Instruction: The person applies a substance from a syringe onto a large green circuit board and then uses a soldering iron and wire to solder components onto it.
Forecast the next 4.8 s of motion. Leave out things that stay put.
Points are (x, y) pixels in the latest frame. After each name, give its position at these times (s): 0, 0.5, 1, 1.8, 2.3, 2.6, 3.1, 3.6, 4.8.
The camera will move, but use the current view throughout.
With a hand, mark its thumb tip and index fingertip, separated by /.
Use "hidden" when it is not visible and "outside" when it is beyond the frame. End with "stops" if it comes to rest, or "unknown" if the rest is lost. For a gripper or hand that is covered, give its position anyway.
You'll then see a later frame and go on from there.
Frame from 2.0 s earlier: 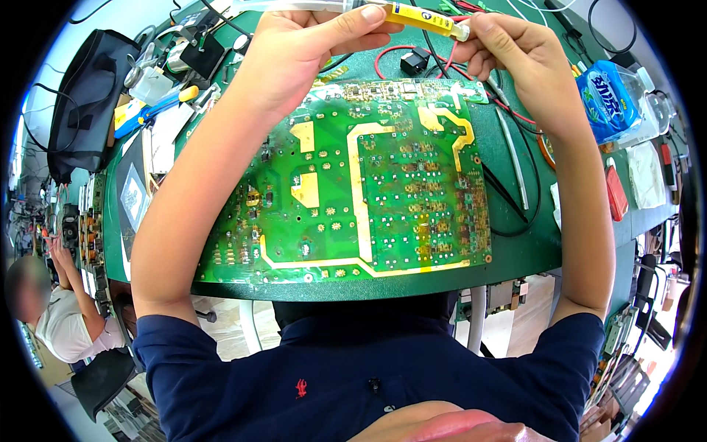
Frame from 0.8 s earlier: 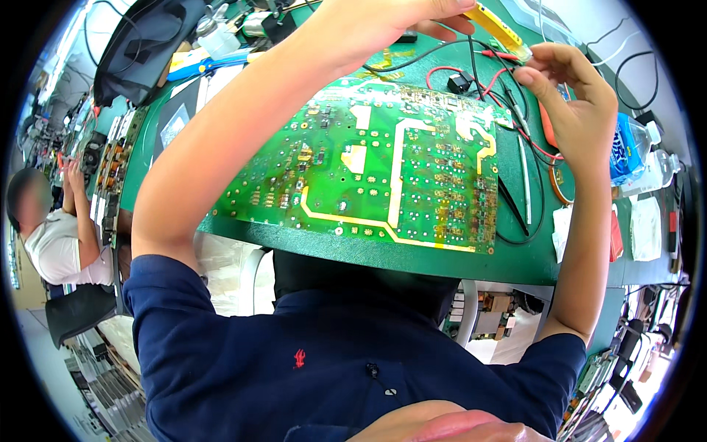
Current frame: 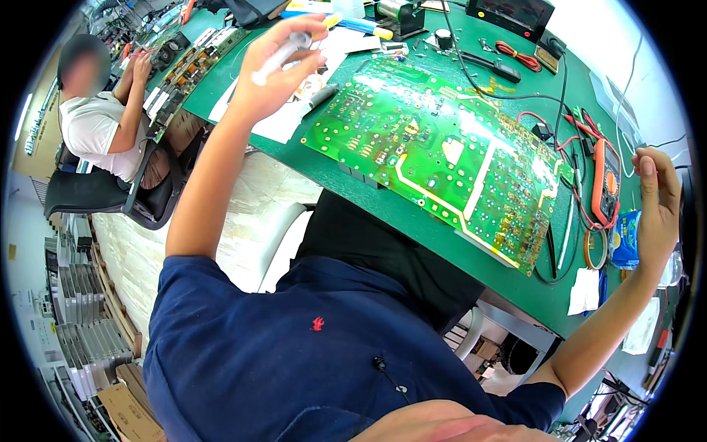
syringe with yellow label: (300, 41) (319, 49) (330, 48) (324, 55) (334, 46) (340, 40) stops
left hand: (322, 54)/(325, 26) (328, 55)/(330, 39) (331, 56)/(332, 33) (328, 53)/(348, 32) (330, 94)/(334, 78) (322, 106)/(324, 84) (324, 107)/(326, 88) (328, 108)/(329, 91) (324, 114)/(325, 92)
right hand: (643, 157)/(640, 157) (643, 156)/(640, 159) (644, 158)/(640, 157) (652, 157)/(650, 158) (658, 161)/(654, 155) (625, 158)/(623, 155) (584, 176)/(588, 160) (610, 159)/(609, 155) (549, 63)/(565, 56)

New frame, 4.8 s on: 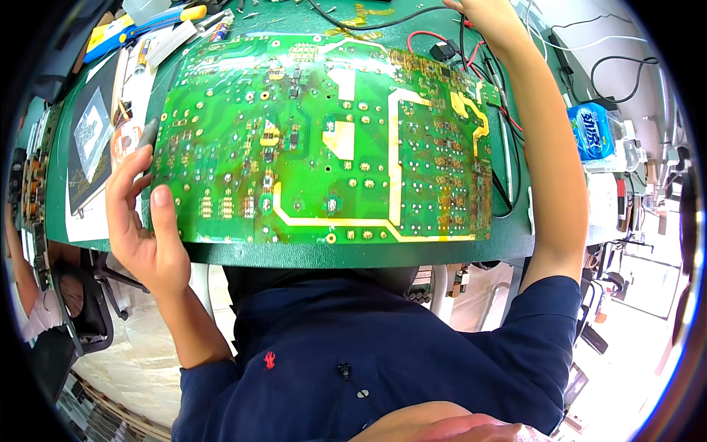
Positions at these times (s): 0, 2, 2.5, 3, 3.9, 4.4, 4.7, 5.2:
soldering iron with black handle: hidden hidden (513, 6) outside (517, 33) (521, 49) (514, 65) (522, 72)
thin silver solder wire: hidden hidden hidden hidden hidden (364, 32) (380, 36) (382, 39)
left hand: (152, 185)/(138, 153) (147, 193)/(139, 157) (156, 181)/(150, 154) (156, 178)/(141, 160) outside (350, 24)/(354, 23) (354, 28)/(368, 29) (351, 30)/(373, 29)

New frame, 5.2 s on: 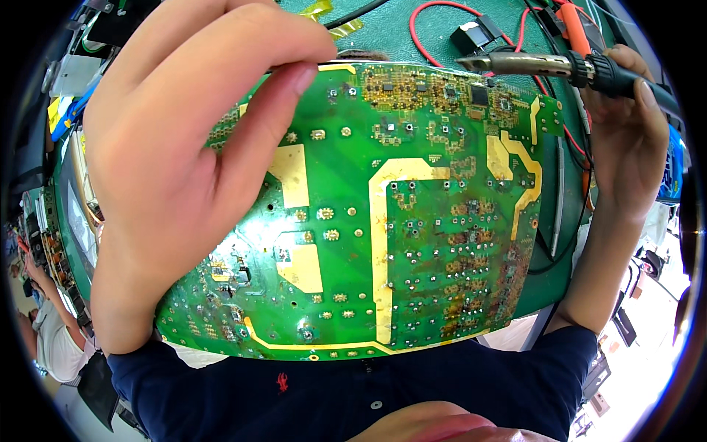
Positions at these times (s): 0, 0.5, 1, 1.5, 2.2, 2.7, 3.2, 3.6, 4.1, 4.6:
soldering iron with black handle: (597, 73) (590, 77) (589, 74) (587, 68) stops
thin silver solder wire: (345, 62) (358, 71) (365, 68) (366, 67) (349, 41) (343, 42) (344, 46) (338, 40) (336, 44) (343, 53)
left hand: (280, 61)/(318, 49) (287, 67)/(324, 55) (292, 62)/(330, 48) (295, 62)/(330, 47) (267, 44)/(309, 16) (268, 47)/(306, 21) (264, 49)/(305, 25) (254, 49)/(288, 20) (255, 53)/(289, 24) (258, 55)/(297, 32)
right hand: (640, 88)/(605, 53) (643, 91)/(608, 51) (644, 90)/(606, 48) (643, 85)/(604, 45) (638, 81)/(599, 42) (640, 80)/(599, 43) (639, 79)/(600, 45) (636, 74)/(596, 38) (638, 78)/(600, 47) (636, 75)/(597, 39)

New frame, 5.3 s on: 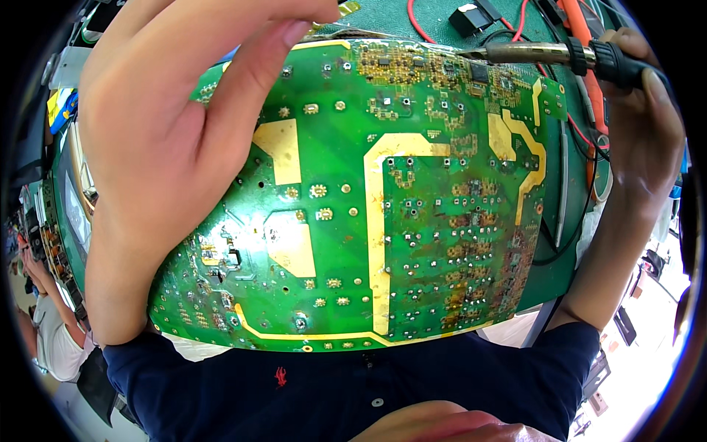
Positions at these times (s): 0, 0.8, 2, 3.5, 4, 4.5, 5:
soldering iron with black handle: (597, 59) (587, 47) (586, 47) (588, 47) (591, 44) (587, 37) (592, 47)
thin silver solder wire: (349, 28) (385, 43) (408, 49) (406, 36) (398, 30) (386, 25) (384, 24)
left hand: (273, 27)/(311, 10) (279, 34)/(326, 12) (273, 56)/(366, 38) (243, 55)/(323, 36) (239, 40)/(293, 14) (235, 45)/(277, 6) (238, 38)/outside

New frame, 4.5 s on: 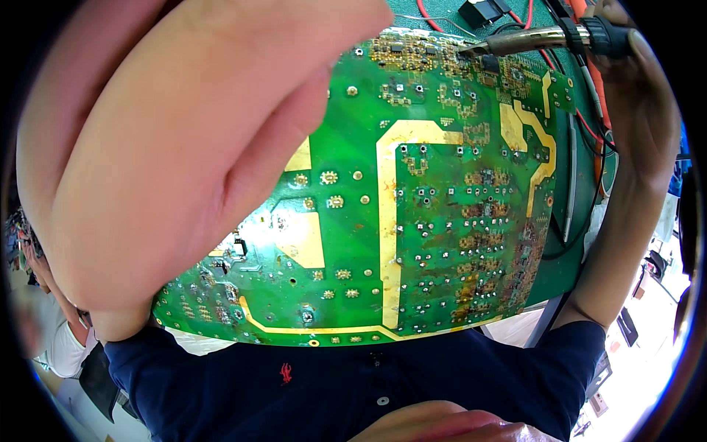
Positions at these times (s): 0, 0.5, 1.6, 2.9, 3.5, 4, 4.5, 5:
soldering iron with black handle: (590, 35) (595, 45) (609, 22) (567, 29) (566, 24) (553, 17) (571, 22) (599, 72)
thin silver solder wire: (404, 17) (402, 15) outside (384, 53) (358, 36) (343, 41) (359, 35) (337, 25)
left hand: (259, 30)/outside (261, 23)/outside (277, 21)/outside (313, 71)/(351, 39) (278, 62)/(318, 12) (266, 64)/(297, 21) (268, 53)/(307, 12) (275, 39)/(297, 3)

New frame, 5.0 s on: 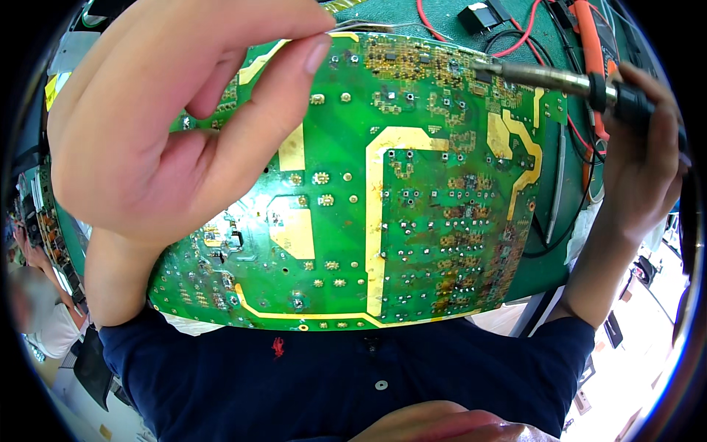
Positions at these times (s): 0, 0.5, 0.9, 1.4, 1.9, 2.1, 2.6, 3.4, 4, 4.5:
soldering iron with black handle: (619, 99) (614, 126) (605, 122) (604, 128) (600, 132) (599, 129) (596, 128) (598, 76) (595, 64) (597, 66)
thin silver solder wire: (351, 23) (389, 43) (379, 50) (367, 47) (370, 54) (363, 51) (371, 54) (351, 52) (367, 50) (368, 53)
left hand: (276, 34)/outside (298, 46)/(339, 2) (294, 61)/(330, 15) (282, 58)/(320, 12) (285, 67)/(317, 21) (280, 64)/(317, 20) (285, 63)/(324, 18) (260, 69)/(285, 26) (278, 68)/(303, 21) (286, 64)/(319, 25)
right hand: (643, 111)/(621, 69) (659, 155)/(630, 100) (648, 150)/(623, 98) (636, 153)/(612, 93) (630, 159)/(607, 95) (627, 160)/(604, 94) (630, 150)/(608, 91) (639, 85)/(600, 53) (636, 72)/(595, 42) (640, 76)/(597, 43)

